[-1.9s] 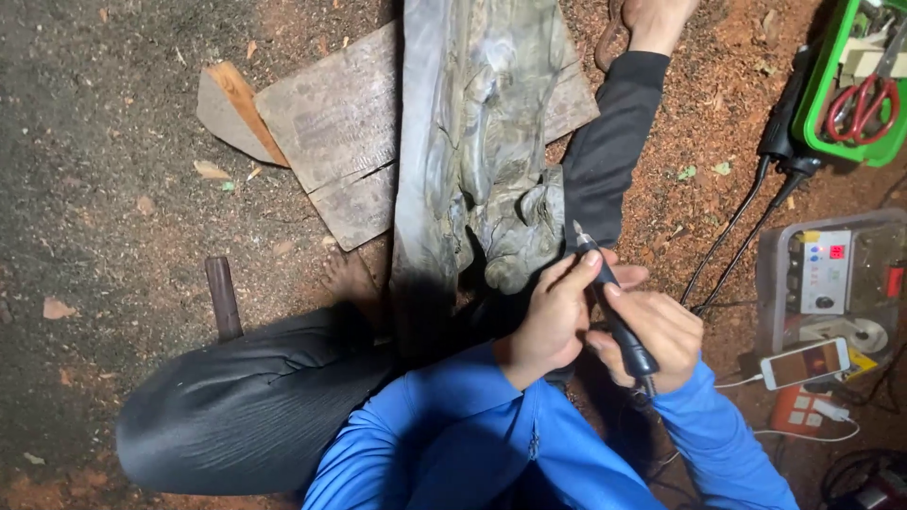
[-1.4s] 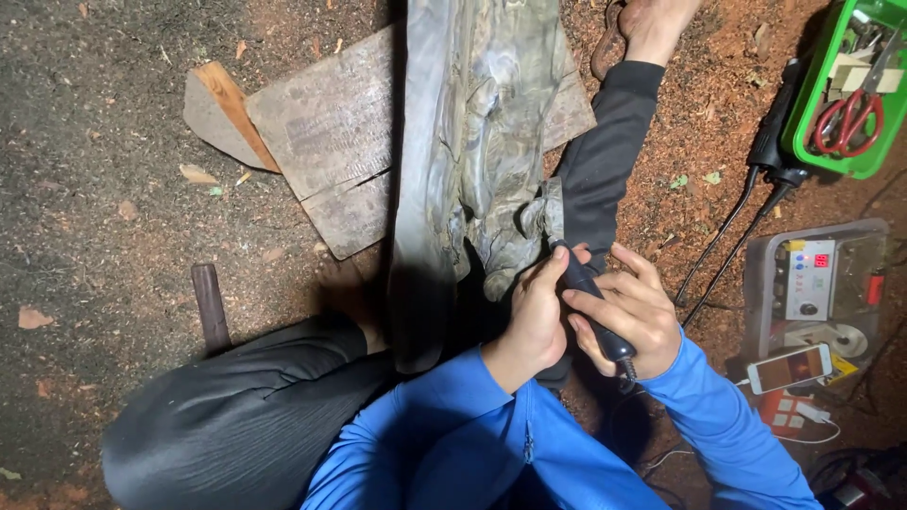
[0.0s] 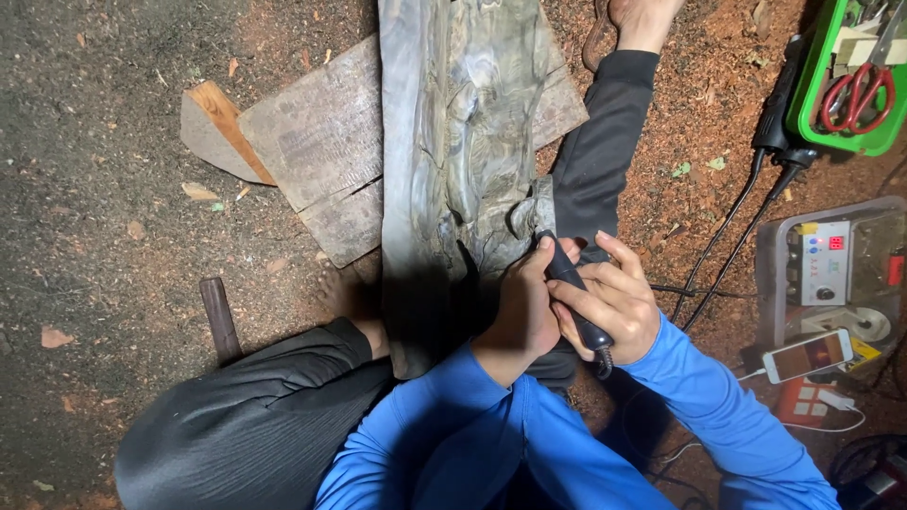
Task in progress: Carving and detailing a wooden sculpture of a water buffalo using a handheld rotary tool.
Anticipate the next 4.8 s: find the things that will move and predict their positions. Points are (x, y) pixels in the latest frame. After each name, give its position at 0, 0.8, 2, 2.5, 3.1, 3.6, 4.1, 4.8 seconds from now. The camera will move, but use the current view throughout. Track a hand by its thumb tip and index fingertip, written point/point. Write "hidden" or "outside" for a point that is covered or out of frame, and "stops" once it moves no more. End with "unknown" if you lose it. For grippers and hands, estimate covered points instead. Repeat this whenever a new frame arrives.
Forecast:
black handheld rotary tool: (574, 295) (585, 308) (575, 307) (575, 308) (601, 330) (583, 318) (586, 319) (614, 355)
left hand: (549, 234)/(574, 237) (565, 250)/(585, 245) (554, 249)/(577, 257) (559, 251)/(581, 259) (575, 278)/(593, 271) (559, 264)/(579, 265) (563, 269)/(580, 268) (603, 303)/(625, 312)
right hand: (560, 303)/(552, 290) (570, 317)/(561, 300) (557, 311)/(553, 300) (560, 313)/(552, 301) (587, 342)/(582, 327) (570, 329)/(562, 314) (574, 333)/(565, 320) (614, 418)/(611, 357)

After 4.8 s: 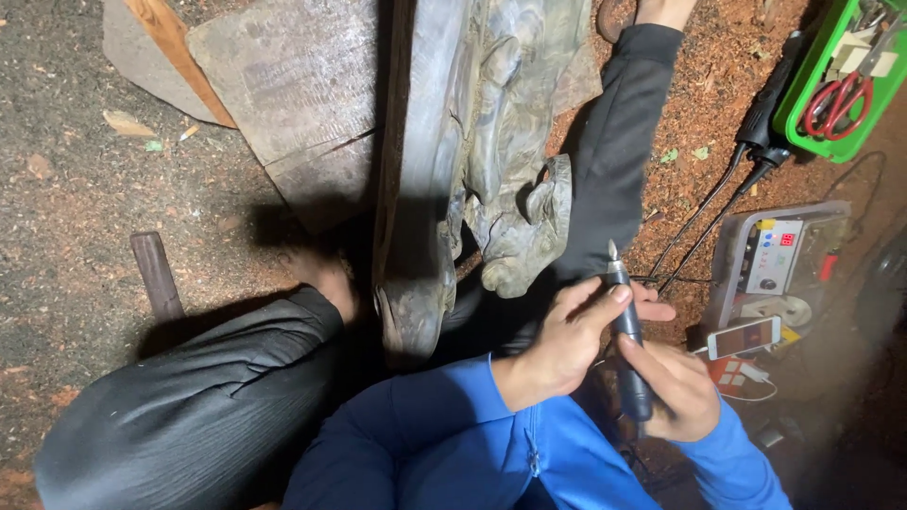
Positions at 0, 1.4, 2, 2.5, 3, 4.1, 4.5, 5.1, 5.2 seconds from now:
black handheld rotary tool: (628, 340) (590, 291) (588, 293) (630, 306) (616, 292) (614, 292) (613, 291) (602, 294) (601, 293)
left hand: (622, 291)/(642, 298) (572, 244)/(600, 242) (573, 244)/(603, 242) (611, 257)/(638, 254) (590, 250)/(626, 253) (591, 254)/(614, 244) (587, 250)/(614, 243) (590, 267)/(621, 260) (587, 262)/(617, 257)
right hand: (621, 398)/(623, 341) (585, 307)/(577, 252) (588, 311)/(580, 256) (622, 332)/(615, 276) (611, 309)/(601, 260) (619, 316)/(605, 271) (608, 303)/(594, 258) (600, 314)/(603, 259) (596, 310)/(597, 254)

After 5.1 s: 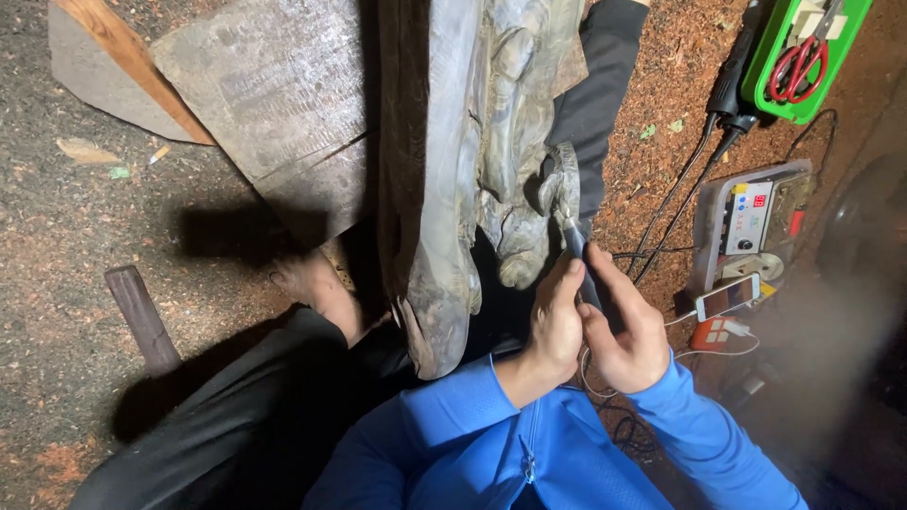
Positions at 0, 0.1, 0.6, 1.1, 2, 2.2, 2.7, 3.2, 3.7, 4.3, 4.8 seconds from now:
left hand: (577, 261)/(606, 252) (574, 256)/(603, 249) (571, 259)/(593, 255) (573, 256)/(593, 254) (576, 257)/(584, 248) (575, 261)/(585, 251) (590, 256)/(606, 241) stops

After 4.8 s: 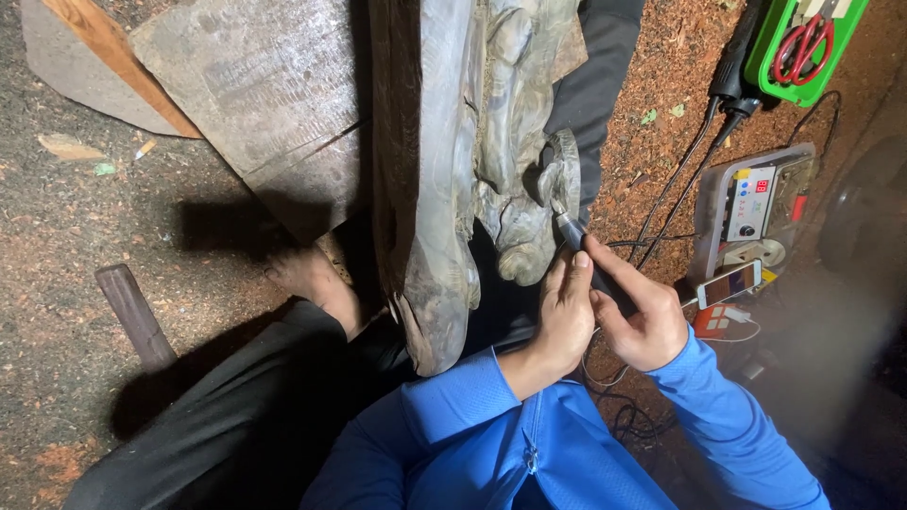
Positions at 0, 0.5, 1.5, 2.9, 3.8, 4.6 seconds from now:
black handheld rotary tool: (599, 279) (601, 278) (612, 268) (615, 268) (615, 260) (623, 257)
left hand: (588, 253)/(602, 238) (588, 254)/(600, 240) (599, 241)/(615, 233) (605, 243)/(616, 238) (599, 240)/(614, 233) (617, 244)/(629, 240)
right hand: (593, 295)/(586, 245) (593, 295)/(587, 244) (615, 294)/(602, 229) (607, 289)/(597, 234) (606, 282)/(600, 230) (613, 283)/(609, 230)

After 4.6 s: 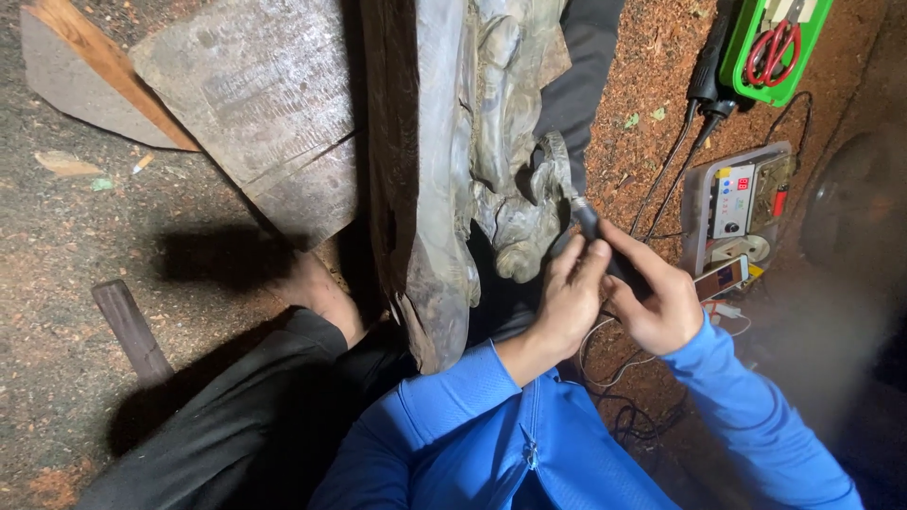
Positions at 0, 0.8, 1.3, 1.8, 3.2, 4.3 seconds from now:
black handheld rotary tool: (614, 256) (577, 264) (577, 257) (574, 268) (621, 279) (700, 199)
left hand: (607, 244)/(618, 239) (577, 244)/(571, 230) (563, 260)/(557, 244) (568, 252)/(581, 236) (606, 257)/(625, 270) (697, 373)/(703, 333)
right hand: (605, 283)/(599, 230) (590, 292)/(560, 253) (585, 288)/(560, 241) (581, 301)/(562, 242) (618, 305)/(614, 255) (671, 230)/(683, 192)

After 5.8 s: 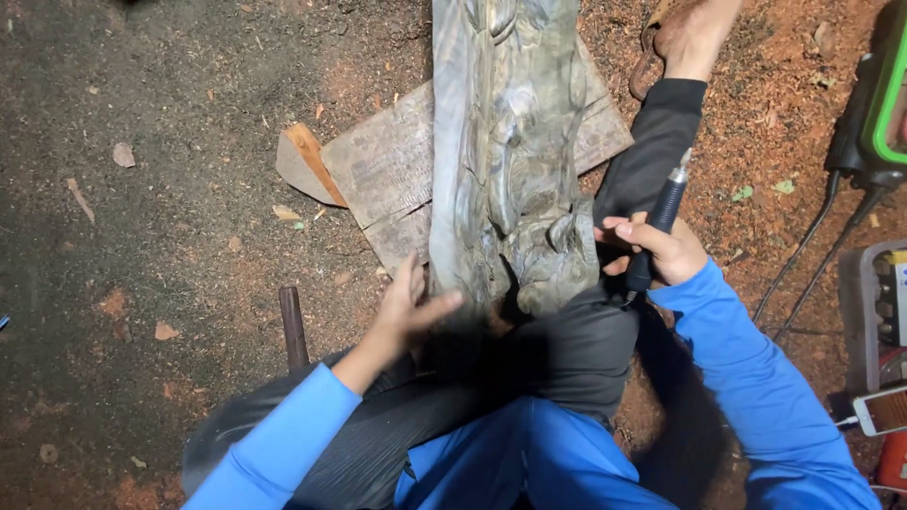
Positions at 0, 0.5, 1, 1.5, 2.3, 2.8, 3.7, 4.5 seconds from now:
black handheld rotary tool: (656, 229) (647, 228) (694, 170) (713, 78) (692, 33) (707, 35) (739, 37) (724, 30)
wooden water buffalo sculpture: (512, 149) (521, 134) (516, 130) (511, 112) (499, 95) (526, 103) (550, 102) (549, 98)
wedge-shaped wooden block: (305, 166) (305, 166) (305, 166) (305, 166) (305, 166) (305, 166) (272, 117) (394, 176)
left hand: (467, 297)/(412, 245) (498, 268)/(451, 192) (499, 261)/(491, 222) (541, 242)/(545, 232) (564, 220)/(566, 218) (363, 156)/(357, 150) (315, 158)/(287, 97) (446, 176)/(418, 147)
right hand: (619, 227)/(634, 236) (615, 224)/(633, 243) (661, 176)/(656, 182) (670, 110)/(657, 107) (652, 72)/(649, 77) (667, 76)/(670, 79) (695, 72)/(697, 68) (682, 68)/(701, 76)

